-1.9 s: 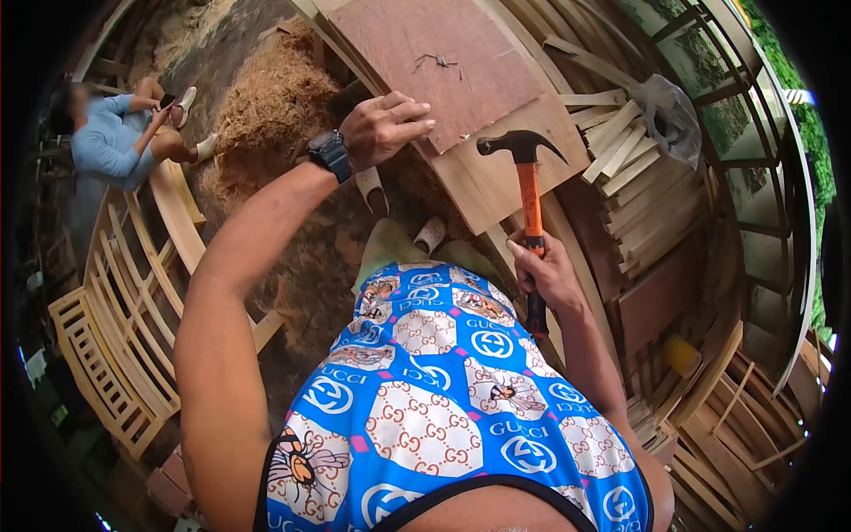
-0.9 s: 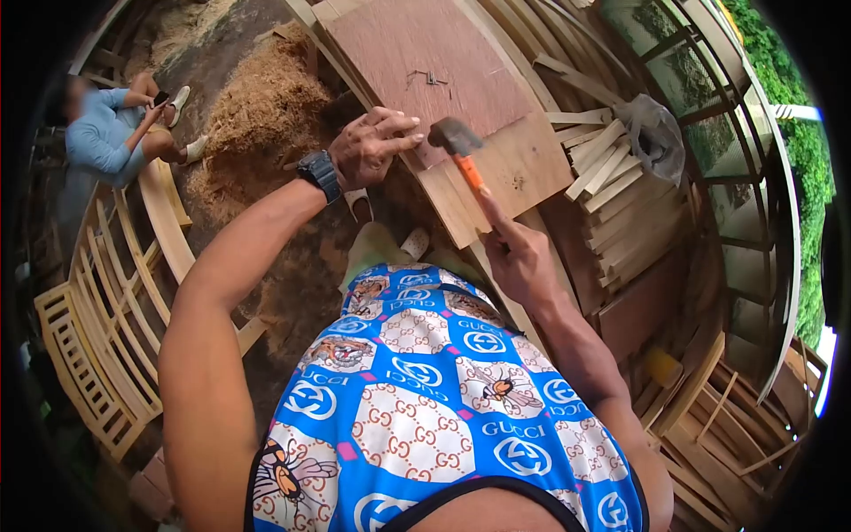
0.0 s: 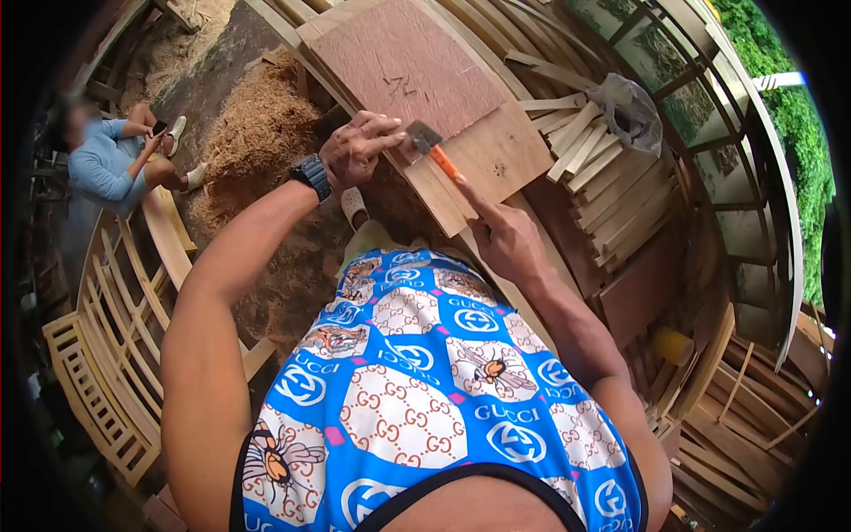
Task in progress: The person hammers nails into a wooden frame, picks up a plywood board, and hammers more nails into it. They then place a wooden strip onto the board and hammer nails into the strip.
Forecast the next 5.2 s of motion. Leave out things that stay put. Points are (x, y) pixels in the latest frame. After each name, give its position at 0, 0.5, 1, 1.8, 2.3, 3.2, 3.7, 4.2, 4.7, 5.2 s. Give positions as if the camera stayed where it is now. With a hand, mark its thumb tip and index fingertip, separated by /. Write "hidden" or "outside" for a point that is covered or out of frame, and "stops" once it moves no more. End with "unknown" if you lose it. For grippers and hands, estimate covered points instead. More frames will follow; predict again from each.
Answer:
claw hammer with orange and black handle: (451, 172) (517, 166) (514, 210) (514, 210) (519, 213) (560, 252) stops
long pale wooden strip: hidden hidden hidden (676, 217) (591, 178) (571, 175) (558, 166) (557, 145) (546, 137) (532, 106)
left hand: (373, 144)/(398, 135) (400, 188)/(427, 165) (423, 205)/(450, 194) (432, 141)/(445, 130) (502, 158)/(503, 141) (503, 102)/(504, 93) (491, 84)/(496, 86) (504, 84)/(503, 86) stops
right hand: (476, 225)/(462, 177) (511, 222)/(527, 184) (560, 233)/(572, 219) (632, 246)/(637, 237) (590, 267)/(599, 239) (608, 248)/(609, 217) (595, 241)/(602, 223) (604, 211)/(603, 191) (590, 198)/(585, 184) (581, 163)/(577, 154)

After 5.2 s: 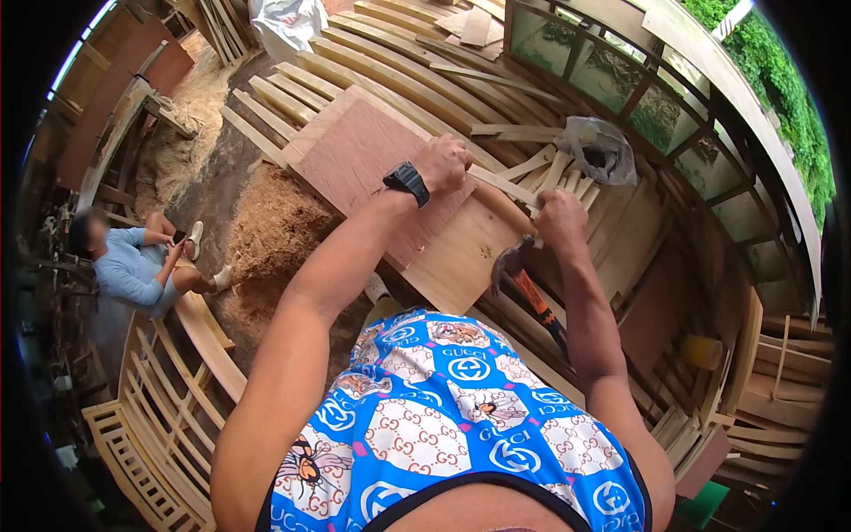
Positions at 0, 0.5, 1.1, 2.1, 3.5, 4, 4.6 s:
long pale wooden strip: (489, 177) (449, 152) (442, 146) (436, 137) (451, 154) (447, 152) (453, 156)
left hand: (460, 165)/(462, 169) (434, 163)/(439, 162) (468, 200)/(469, 188) (396, 139)/(392, 128) (381, 122)/(367, 116) stops
right hand: (546, 213)/(541, 206) (500, 193)/(494, 188) (505, 208)/(504, 189) (492, 208)/(498, 198) (496, 207)/(521, 207) (496, 199)/(520, 203) (490, 200)/(513, 204)

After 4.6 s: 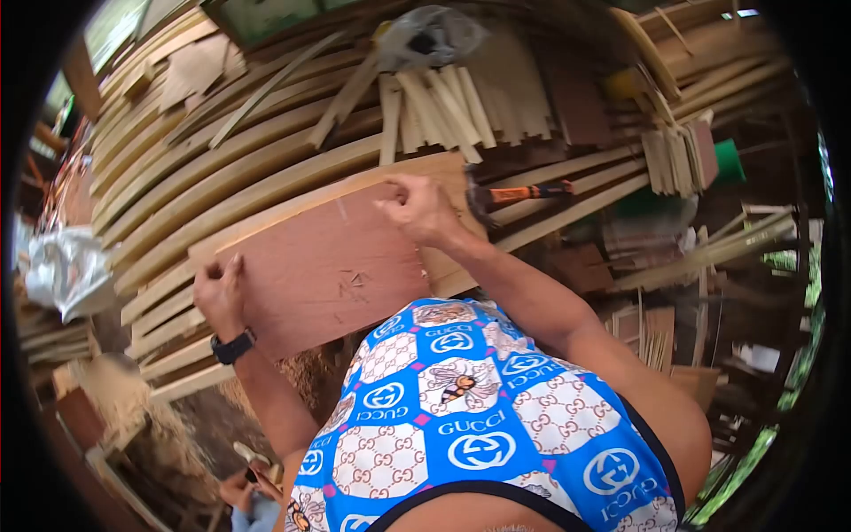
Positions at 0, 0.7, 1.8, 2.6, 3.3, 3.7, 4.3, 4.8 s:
long pale wooden strip: (306, 205) (280, 221) stops
short pale wooden strip: hidden (472, 105) (287, 260) (228, 304) (226, 306) (231, 304) (234, 324) (241, 326)
left hand: (236, 255)/(220, 266) (233, 253)/(207, 246) (292, 271)/(280, 260) (227, 307)/(218, 303) (229, 313)/(221, 302) (231, 313)/(224, 304) (238, 339)/(240, 331) (255, 358)/(254, 355)
right hand: (379, 204)/(391, 178) (490, 134)/(489, 119) (338, 280)/(323, 261) (303, 280)/(297, 261) (359, 211)/(357, 195) (373, 202)/(374, 186) (298, 219)/(294, 202) (209, 268)/(196, 280)

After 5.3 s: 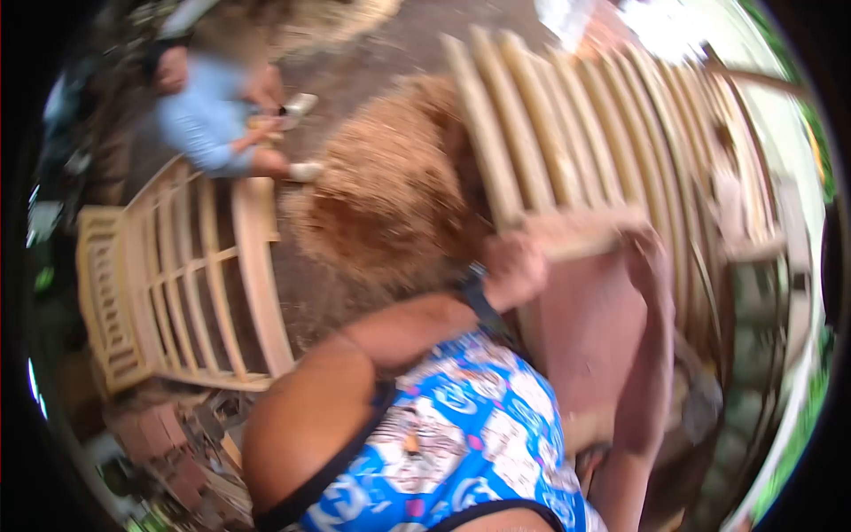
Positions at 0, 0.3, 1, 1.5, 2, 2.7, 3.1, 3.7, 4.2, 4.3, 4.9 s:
short pale wooden strip: (572, 247) (581, 246) (583, 248) stops
left hand: (542, 254)/(534, 257) (550, 252)/(541, 249) (549, 250)/(548, 244) (553, 246)/(556, 244) stops
right hand: (628, 238)/(624, 230) (632, 240)/(625, 232) (633, 243)/(627, 232) (636, 245)/(632, 232) (635, 245)/(631, 234) (634, 249)/(631, 237) (637, 251)/(636, 243) (649, 247)/(642, 242) stops

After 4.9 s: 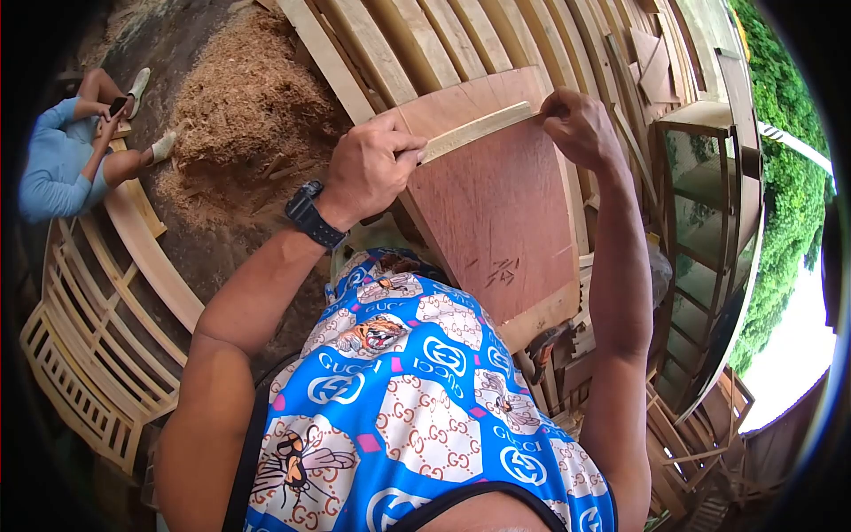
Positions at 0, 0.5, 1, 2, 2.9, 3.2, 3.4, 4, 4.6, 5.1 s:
long pale wooden strip: (569, 197) (569, 197) (569, 197) (569, 197) (569, 197) (569, 197) (569, 197) (594, 220) (578, 219) (573, 212)
short pale wooden strip: (472, 130) (472, 131) (475, 133) (470, 134) (467, 137) (465, 137) (471, 137) (492, 125) (493, 121) (471, 148)
left hand: (418, 150)/(423, 144) (419, 151)/(422, 141) (417, 153)/(417, 146) (411, 186)/(413, 152) (410, 186)/(408, 162) (413, 186)/(409, 161) (418, 181)/(413, 152) (514, 135)/(509, 112) (517, 135)/(528, 108) (522, 142)/(531, 119)
right hand: (555, 119)/(548, 111) (556, 119)/(549, 110) (552, 119)/(541, 109) (544, 117)/(531, 108) (532, 117)/(526, 112) (530, 119)/(526, 113) (546, 124)/(541, 104) (547, 158)/(550, 143) (539, 158)/(539, 141) (588, 268)/(594, 260)

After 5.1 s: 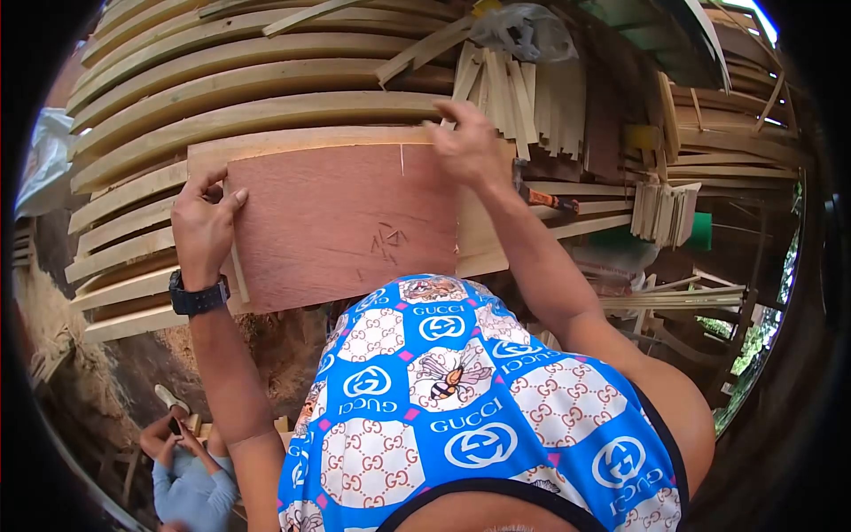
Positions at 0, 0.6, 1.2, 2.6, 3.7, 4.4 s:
long pale wooden strip: (335, 141) (344, 140) (346, 137) (331, 139) (325, 159) (323, 174)
short pale wooden strip: (234, 250) (235, 250) (232, 238) (223, 246) (209, 243) (207, 245)
left hand: (241, 190)/(226, 169) (240, 192)/(227, 172) (240, 190)/(226, 171) (229, 188)/(216, 172) (221, 222)/(205, 201) (221, 233)/(205, 213)
right hand: (430, 127)/(432, 107) (454, 159)/(455, 159) (507, 127)/(504, 117) (447, 161)/(451, 123) (451, 168)/(451, 156) (456, 178)/(454, 168)

